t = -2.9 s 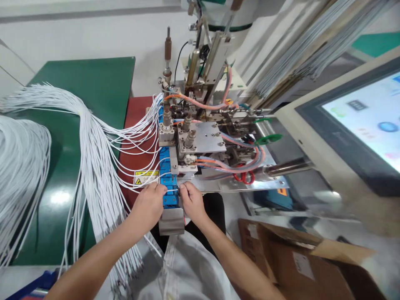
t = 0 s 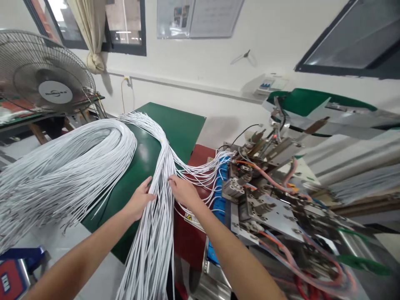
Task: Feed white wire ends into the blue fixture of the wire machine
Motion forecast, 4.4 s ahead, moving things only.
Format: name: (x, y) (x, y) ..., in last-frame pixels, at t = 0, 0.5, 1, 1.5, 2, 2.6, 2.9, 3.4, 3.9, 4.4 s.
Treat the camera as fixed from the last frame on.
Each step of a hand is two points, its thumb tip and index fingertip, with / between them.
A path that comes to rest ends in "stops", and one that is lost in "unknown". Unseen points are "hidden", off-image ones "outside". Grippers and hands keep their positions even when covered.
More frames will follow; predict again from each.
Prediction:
tied bundle of white wires: (164, 171) (166, 174) (166, 174) (167, 182) (174, 184) (185, 183) (196, 174) stops
white wire: hidden hidden hidden hidden hidden hidden hidden (208, 253) (214, 251) (216, 250)
left hand: (156, 196)/(151, 177) (160, 199)/(156, 180) (159, 201)/(155, 181) (157, 199)/(151, 179) (186, 248)/(194, 235) (193, 257)/(204, 254) (191, 263)/(191, 260) (215, 260)/(214, 265) (226, 255)/(233, 244) (232, 257)/(247, 254)
right hand: (171, 181)/(168, 181) (176, 179)/(178, 173) (186, 207)/(187, 211) (186, 287)/(186, 290) (206, 287)/outside outside/(213, 298) (246, 297)/outside outside/(236, 287) (261, 267)/(247, 258) (252, 259)/(246, 259)

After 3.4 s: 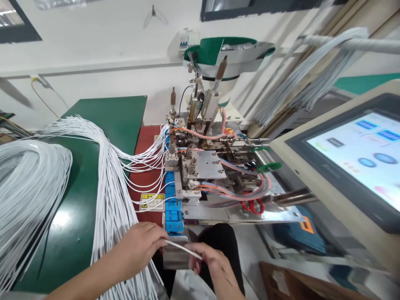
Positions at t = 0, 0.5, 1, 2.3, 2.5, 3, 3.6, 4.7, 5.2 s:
white wire: (156, 237) (163, 231) (163, 229) (160, 228) (160, 228) (159, 228) (159, 226) (158, 213) (157, 212)
left hand: (163, 239)/(166, 242) (175, 227)/(180, 212) (176, 227)/(187, 216) (178, 225)/(180, 224) (178, 224)/(180, 222) (176, 226)/(180, 231) (176, 223)/(178, 227) (168, 216)/(173, 217) (166, 214)/(170, 219)
right hand: (207, 257)/(185, 249) (196, 222)/(190, 219) (190, 218)/(188, 220) (184, 220)/(182, 226) (186, 219)/(184, 227) (184, 222)/(185, 228) (184, 222)/(182, 227) (188, 215)/(187, 221) (187, 215)/(189, 222)

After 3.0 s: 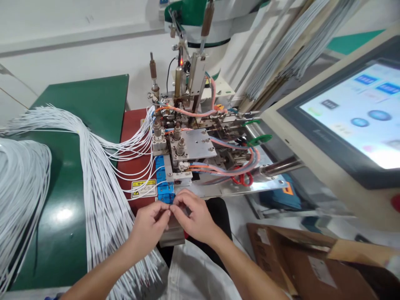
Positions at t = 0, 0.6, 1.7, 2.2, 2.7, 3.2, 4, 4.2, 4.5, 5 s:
white wire: (148, 216) (147, 214) (148, 201) (148, 200) (148, 200) (143, 193) (144, 200) stops
left hand: (168, 210)/(173, 213) (168, 207)/(170, 210) (160, 201)/(166, 202) (158, 200)/(163, 203) (157, 202)/(162, 205) (150, 207)/(161, 196) (168, 215)/(173, 207) (173, 208)/(179, 198) (173, 205)/(175, 204) (167, 207)/(172, 205)
right hand: (175, 205)/(176, 211) (175, 205)/(173, 211) (180, 198)/(179, 203) (179, 198)/(181, 204) (178, 192)/(181, 204) (194, 186)/(188, 195) (186, 207)/(181, 206) (180, 203)/(177, 207) (181, 204)/(176, 205) (178, 202)/(175, 203)

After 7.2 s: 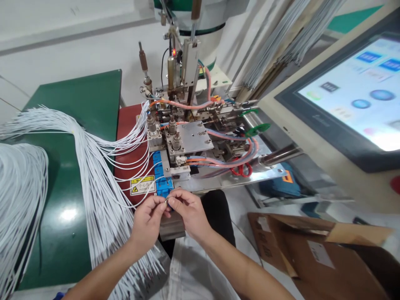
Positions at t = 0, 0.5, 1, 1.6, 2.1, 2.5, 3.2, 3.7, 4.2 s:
white wire: (146, 213) (147, 213) (148, 213) (148, 211) (145, 199) (145, 197) (143, 197) (141, 198) (140, 197)
left hand: (166, 203)/(167, 206) (166, 203)/(169, 192) (168, 204)/(172, 193) (168, 204)/(166, 192) (155, 202)/(164, 197) (155, 198)/(163, 197) (154, 203)/(162, 200) (157, 197)/(159, 192) (151, 243)/(148, 244)
right hand: (168, 200)/(169, 204) (172, 197)/(172, 200) (172, 196)/(173, 199) (178, 197)/(177, 203) (180, 193)/(178, 198) (178, 190)/(179, 196) (176, 187)/(182, 198) (186, 182)/(185, 194) (196, 184)/(194, 198)

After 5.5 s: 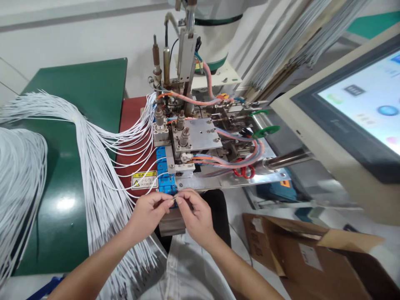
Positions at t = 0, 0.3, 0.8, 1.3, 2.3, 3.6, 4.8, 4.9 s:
white wire: (150, 208) (150, 208) (149, 209) (149, 208) (151, 199) (147, 196) stops
left hand: (171, 201)/(175, 203) (171, 200)/(173, 202) (169, 200)/(170, 201) (168, 200)/(169, 201) (159, 195)/(164, 195) (157, 194)/(164, 195) (156, 197)/(165, 194) (155, 199)/(164, 194)
right hand: (181, 197)/(177, 202) (179, 197)/(176, 203) (176, 198)/(175, 203) (178, 197)/(176, 206) (184, 190)/(181, 194) (182, 189)/(180, 194) (183, 186)/(181, 192) (182, 185)/(181, 193)

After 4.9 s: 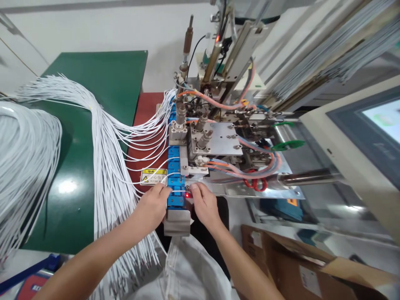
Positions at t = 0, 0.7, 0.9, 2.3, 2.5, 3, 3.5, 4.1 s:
left hand: (163, 196)/(173, 193) (162, 209)/(167, 205) (154, 234)/(148, 233) (183, 202)/(185, 202) (183, 203)/(184, 204) (178, 202)/(179, 202) (178, 205)/(180, 208) (181, 202)/(180, 198)
right hand: (192, 186)/(190, 195) (213, 184)/(204, 193) (215, 187)/(206, 196) (194, 201)/(190, 202) (193, 201)/(190, 206) (188, 200)/(186, 205) (188, 201)/(186, 209) (191, 200)/(188, 205)

